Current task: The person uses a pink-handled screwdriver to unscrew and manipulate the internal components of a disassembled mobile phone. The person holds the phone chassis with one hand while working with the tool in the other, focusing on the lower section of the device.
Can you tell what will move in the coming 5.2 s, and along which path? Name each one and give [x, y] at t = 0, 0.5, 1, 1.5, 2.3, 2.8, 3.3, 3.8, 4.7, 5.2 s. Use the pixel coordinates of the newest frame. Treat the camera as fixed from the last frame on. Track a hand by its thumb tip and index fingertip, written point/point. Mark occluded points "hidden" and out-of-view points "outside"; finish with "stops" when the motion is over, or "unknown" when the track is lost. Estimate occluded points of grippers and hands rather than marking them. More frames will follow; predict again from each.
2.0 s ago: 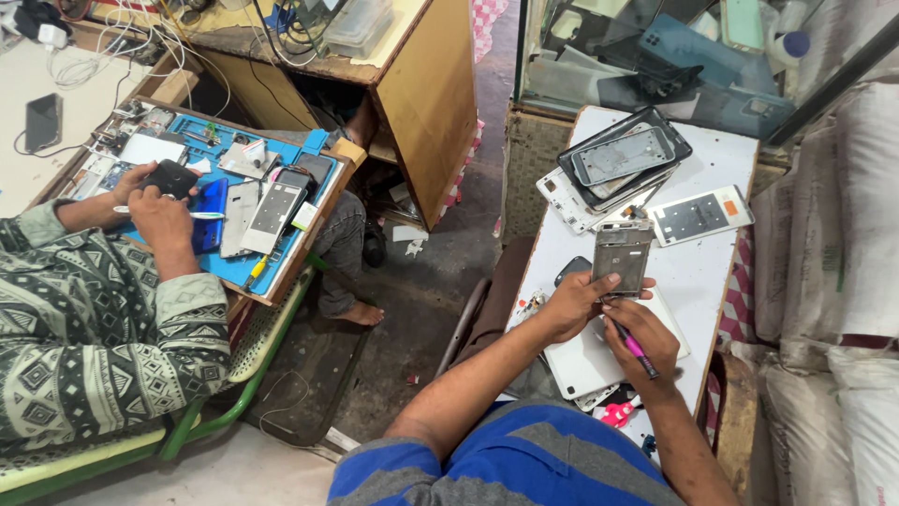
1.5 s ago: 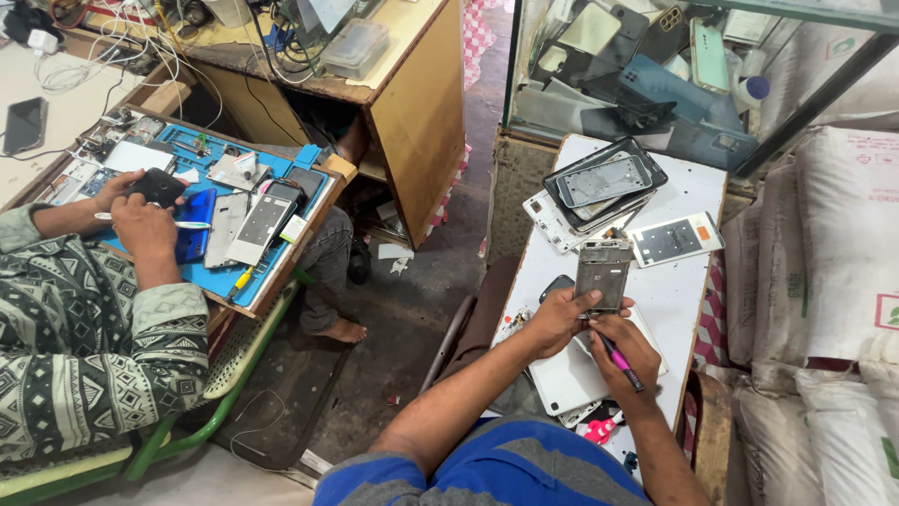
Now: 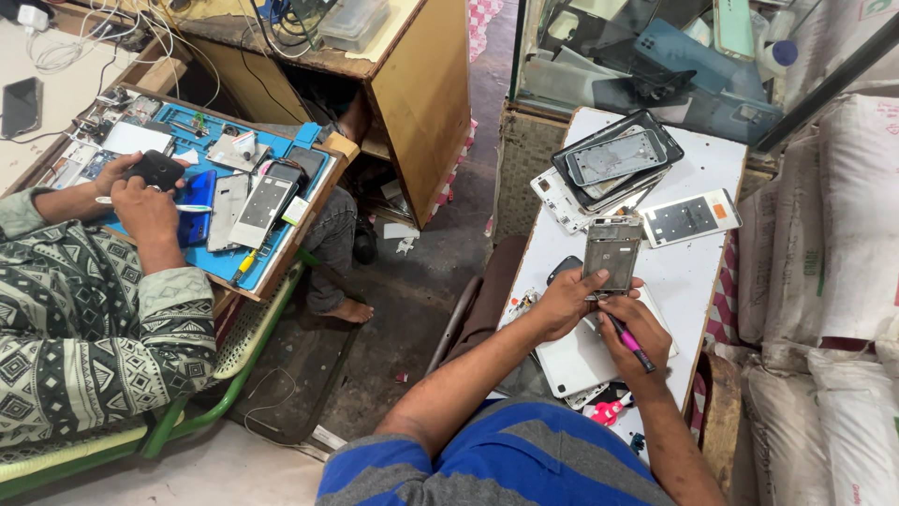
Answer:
pink-handled screwdriver: [628, 339] [628, 340] [629, 340] [629, 340] [630, 340] [633, 340] [634, 341] [627, 344] [606, 362] [616, 358]
right hand: [601, 315]/[605, 303] [602, 315]/[606, 303] [601, 316]/[606, 303] [602, 316]/[607, 302] [606, 315]/[610, 302] [608, 312]/[613, 301] [611, 311]/[613, 303] [610, 317]/[611, 309] [588, 332]/[588, 322] [594, 327]/[598, 321]

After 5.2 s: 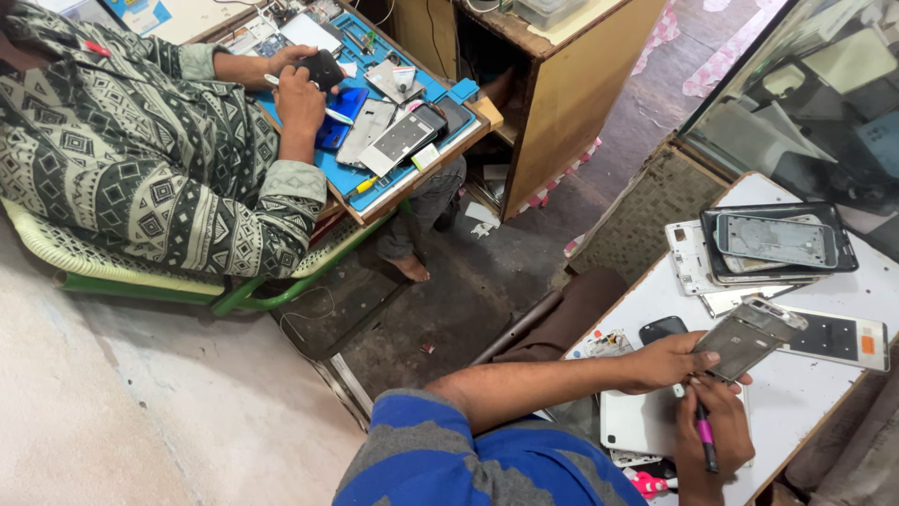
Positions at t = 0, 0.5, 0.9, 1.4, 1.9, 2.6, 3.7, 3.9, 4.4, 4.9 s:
pink-handled screwdriver: [704, 429] [708, 431] [711, 427] [726, 429] stops
right hand: [691, 388]/[699, 384] [695, 388]/[703, 382] [699, 388]/[709, 380] [707, 389]/[717, 383] [709, 391]/[720, 383] [706, 389]/[718, 382] stops

